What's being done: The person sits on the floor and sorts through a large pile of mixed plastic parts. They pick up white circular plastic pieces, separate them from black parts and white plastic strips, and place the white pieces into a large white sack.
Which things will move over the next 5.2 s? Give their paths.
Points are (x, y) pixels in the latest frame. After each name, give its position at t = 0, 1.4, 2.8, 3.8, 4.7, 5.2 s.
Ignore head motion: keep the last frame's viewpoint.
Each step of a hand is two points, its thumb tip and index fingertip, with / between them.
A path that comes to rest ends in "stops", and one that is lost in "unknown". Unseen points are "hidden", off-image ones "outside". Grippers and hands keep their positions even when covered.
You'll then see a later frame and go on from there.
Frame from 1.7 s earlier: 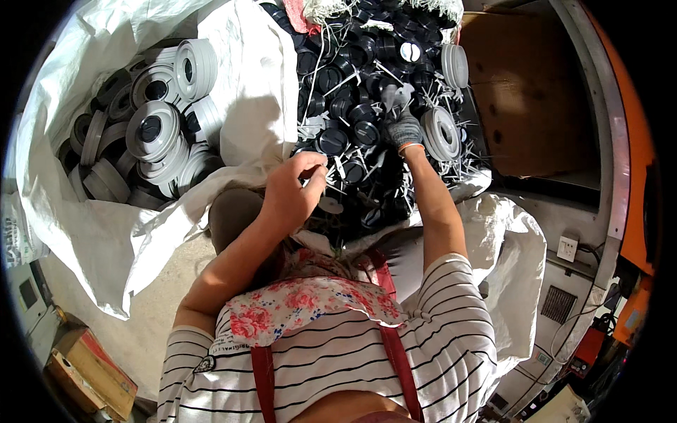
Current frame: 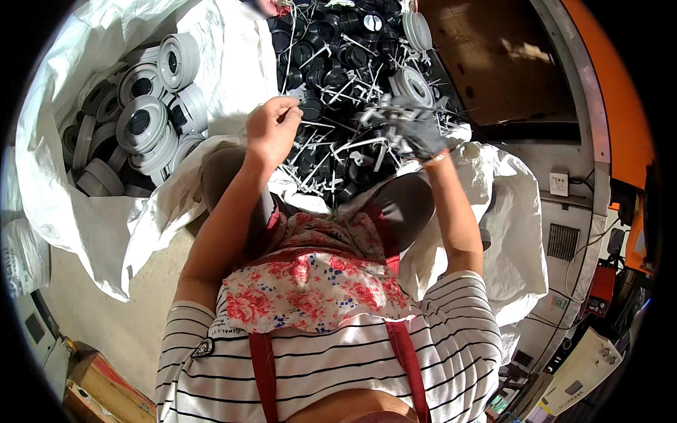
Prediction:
white threaded plastic ring: (415, 88) (415, 88) (398, 97) (381, 78) stops
left hand: (296, 110)/(296, 105) (306, 121)/(307, 114) (308, 118)/(307, 111) (305, 113)/(301, 108) (311, 122)/(306, 115) (320, 125)/(319, 117)
right hand: (396, 119)/(389, 106) (365, 109)/(381, 87) (357, 134)/(369, 111) (447, 119)/(447, 109) (437, 140)/(445, 129) (416, 115)/(426, 102)

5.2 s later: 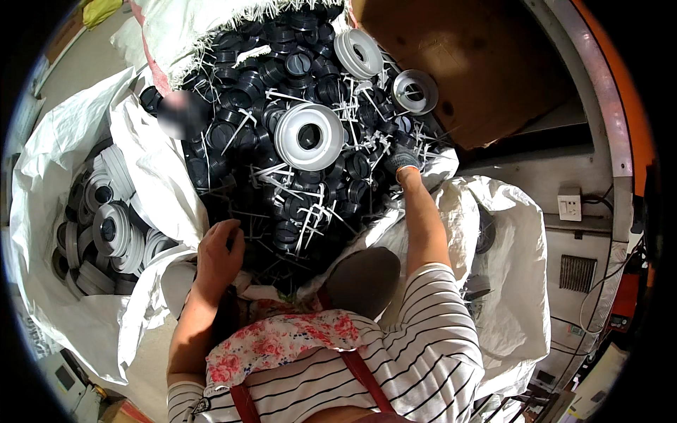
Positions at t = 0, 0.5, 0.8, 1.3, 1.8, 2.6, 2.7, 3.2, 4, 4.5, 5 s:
white threaded plastic ring: (309, 136) (309, 136) (309, 136) (309, 136) (307, 136) (238, 200) (228, 202) (220, 199) (229, 183) (225, 185) (213, 185)
bunch of white plastic strips: (407, 137) (410, 139) (417, 149) hidden hidden hidden hidden hidden hidden hidden hidden
left hand: (238, 232)/(237, 223) (241, 230)/(239, 220) (242, 225)/(240, 220) (244, 235)/(242, 228) (288, 144)/(265, 124) (229, 201)/(226, 189) (224, 206)/(221, 192) (219, 207)/(215, 191) (223, 216)/(210, 193) (221, 216)/(209, 194) (213, 210)/(212, 196)
right hand: (387, 153)/(397, 135) (413, 149)/(414, 145) (432, 166)/(431, 161) (514, 266)/(527, 249) (356, 124)/(365, 97) (347, 150)/(346, 135) (345, 161)/(344, 140) (385, 111)/(394, 108) (378, 107)/(379, 89) (364, 92)/(372, 80) (370, 104)/(368, 95)

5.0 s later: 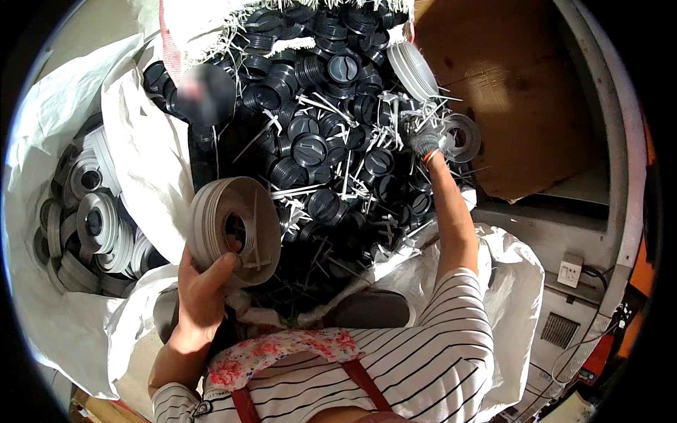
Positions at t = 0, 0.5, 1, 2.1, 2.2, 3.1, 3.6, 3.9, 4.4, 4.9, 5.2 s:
white threaded plastic ring: (235, 232) (216, 238) (217, 261) (248, 224) (247, 225) (229, 216) (239, 216) (222, 222) (189, 232) (174, 285) (194, 313)
white threaded plastic ring: (413, 72) (413, 72) (413, 72) (413, 72) (430, 103) (332, 144) stops
white threaded plastic ring: (459, 137) (459, 137) (459, 137) (459, 137) (459, 137) (464, 153) (451, 144) (359, 215) (258, 294) stops
white threaded plastic ring: hidden (434, 161) (434, 161) (419, 147) (424, 155) (320, 270) stops
bunch of white plastic strips: (418, 122) (379, 179) hidden hidden hidden hidden hidden hidden hidden hidden hidden
left hand: (230, 257)/(226, 229) (216, 241)/(217, 221) (233, 264)/(233, 236) (257, 248)/(249, 232) (256, 249)/(250, 233) (240, 236)/(230, 218) (248, 241)/(239, 220) (236, 241)/(229, 221) (226, 261)/(188, 217) (225, 306)/(182, 244) (234, 324)/(199, 271)
right hand: (406, 128)/(406, 117) (368, 219)/(368, 191) (499, 350)/(515, 334) (422, 136)/(426, 121) (426, 150)/(430, 134) (453, 147)/(459, 150) (431, 144)/(442, 136) (380, 266)/(370, 236) (360, 154)/(373, 145) (354, 199)/(361, 179) (358, 222)/(383, 207)

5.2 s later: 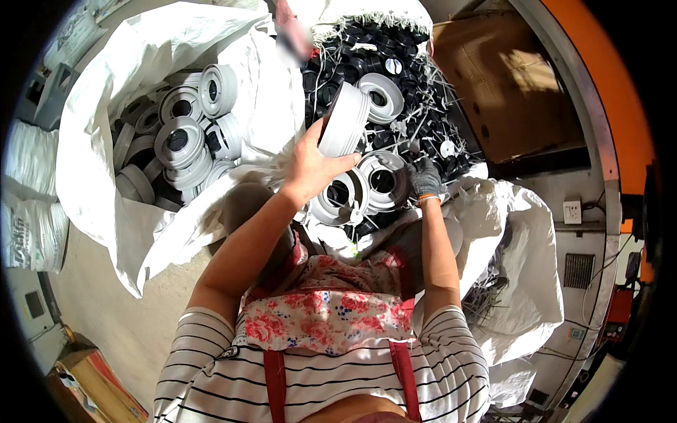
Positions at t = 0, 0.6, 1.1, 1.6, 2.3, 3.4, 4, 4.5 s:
white threaded plastic ring: (344, 121) (378, 174) (382, 174) (369, 164) (359, 173) (357, 158) (214, 148) (214, 148)
white threaded plastic ring: (337, 195) (337, 195) (337, 195) (337, 195) (337, 195) (337, 195) (337, 195) (369, 131)
black screw cap: hidden hidden hidden (426, 174) (371, 175) hidden (221, 151) (221, 151)
left hand: (353, 156)/(335, 119) (357, 199)/(370, 158) (353, 194)/(369, 155) (356, 188)/(360, 164) (347, 169)/(356, 164) (363, 184)/(345, 150) (330, 146)/(309, 119) (362, 166)/(352, 127)
right hand: (404, 163)/(419, 157) (406, 171)/(406, 173) (395, 189)/(397, 179) (417, 173)/(422, 168) (362, 179)/(379, 141) (369, 154)/(353, 174) (361, 181)/(364, 173) (386, 137)/(387, 133)

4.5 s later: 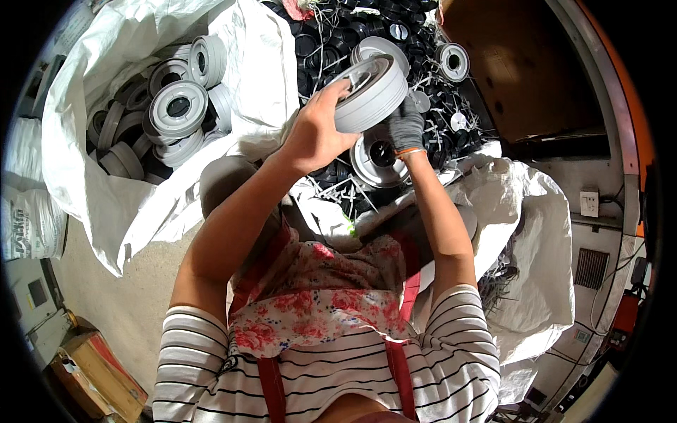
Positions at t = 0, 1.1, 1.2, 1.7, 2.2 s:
white threaded plastic ring: (367, 93) (340, 103) (334, 106) (347, 116) (347, 130)
black screw cap: hidden (397, 96) (402, 95) (360, 111) (359, 128)
left hand: (356, 130)/(344, 85) (330, 117)/(330, 91) (316, 116)/(314, 92) (342, 113)/(352, 102) (342, 130)/(353, 116)
right hand: (388, 103)/(389, 99) (411, 96)/(409, 88) (409, 99)/(408, 89) (354, 117)/(366, 95) (352, 155)/(352, 101)

